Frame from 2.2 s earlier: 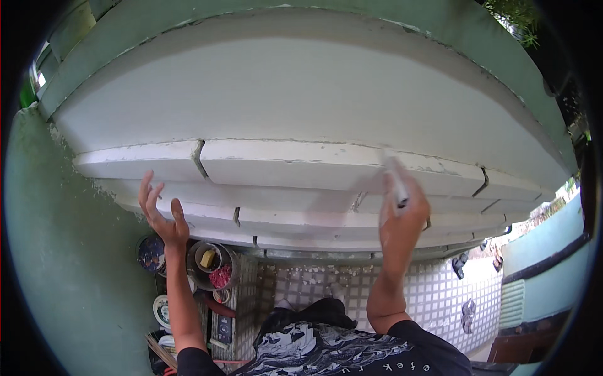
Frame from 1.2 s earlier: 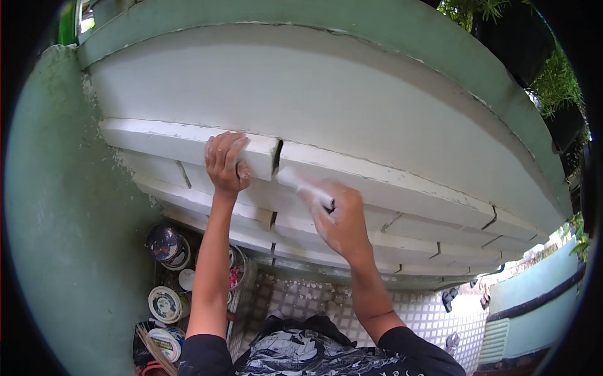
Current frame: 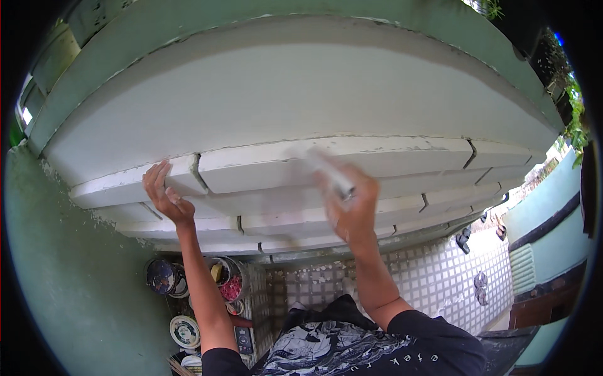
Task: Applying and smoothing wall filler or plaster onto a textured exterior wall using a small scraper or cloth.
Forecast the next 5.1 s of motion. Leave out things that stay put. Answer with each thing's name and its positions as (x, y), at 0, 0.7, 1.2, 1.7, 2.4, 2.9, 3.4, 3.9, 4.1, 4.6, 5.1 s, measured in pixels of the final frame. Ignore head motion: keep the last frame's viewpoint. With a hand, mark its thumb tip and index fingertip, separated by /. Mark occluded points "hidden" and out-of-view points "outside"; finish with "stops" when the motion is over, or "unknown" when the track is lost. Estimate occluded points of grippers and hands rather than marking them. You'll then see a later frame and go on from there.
small white scraper: (330, 174) (443, 164) (431, 187) (456, 177) (452, 193) (426, 190) (267, 211) (261, 205) (349, 198) (394, 194) (446, 187)
left hand: (169, 188)/(168, 166) (160, 183)/(158, 168) (153, 186)/(152, 172) (156, 186)/(154, 170) (160, 186)/(156, 170) (167, 186)/(163, 168) (176, 182)/(170, 163) (178, 183)/(174, 162) (175, 185)/(172, 165) (168, 193)/(162, 166) (158, 192)/(156, 170)
right hand: (312, 189)/(307, 162) (417, 175)/(421, 159) (440, 187)/(440, 174) (454, 187)/(455, 177) (452, 196)/(448, 190) (428, 189)/(424, 181) (267, 209)/(258, 209) (262, 200)/(253, 205) (355, 189)/(342, 191) (405, 187)/(400, 193) (457, 187)/(452, 195)

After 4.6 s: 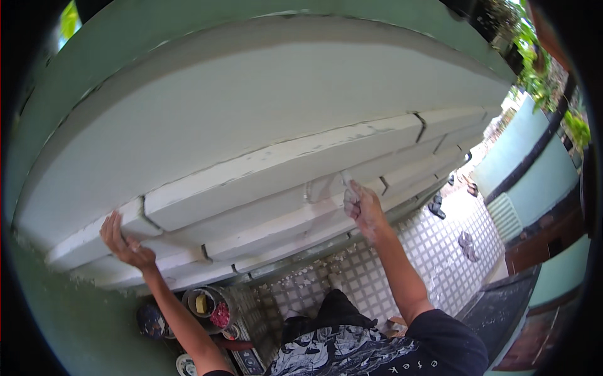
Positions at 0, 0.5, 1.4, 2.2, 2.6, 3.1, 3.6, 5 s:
small white scraper: (350, 187) (404, 166) (372, 179) (351, 153) (319, 168) (208, 190) (252, 278) (408, 164)
left hand: (126, 242)/(115, 216) (116, 243)/(111, 221) (117, 235)/(111, 223) (131, 226)/(115, 218) (141, 224)/(121, 213) (147, 225)/(128, 208) (129, 231)/(127, 212) (230, 195)/(219, 178)
right hand: (360, 177)/(355, 184) (415, 162)/(411, 172) (382, 183)/(382, 176) (361, 173)/(349, 172) (306, 194)/(301, 194) (193, 228)/(209, 232) (254, 304)/(258, 293) (413, 162)/(403, 147)

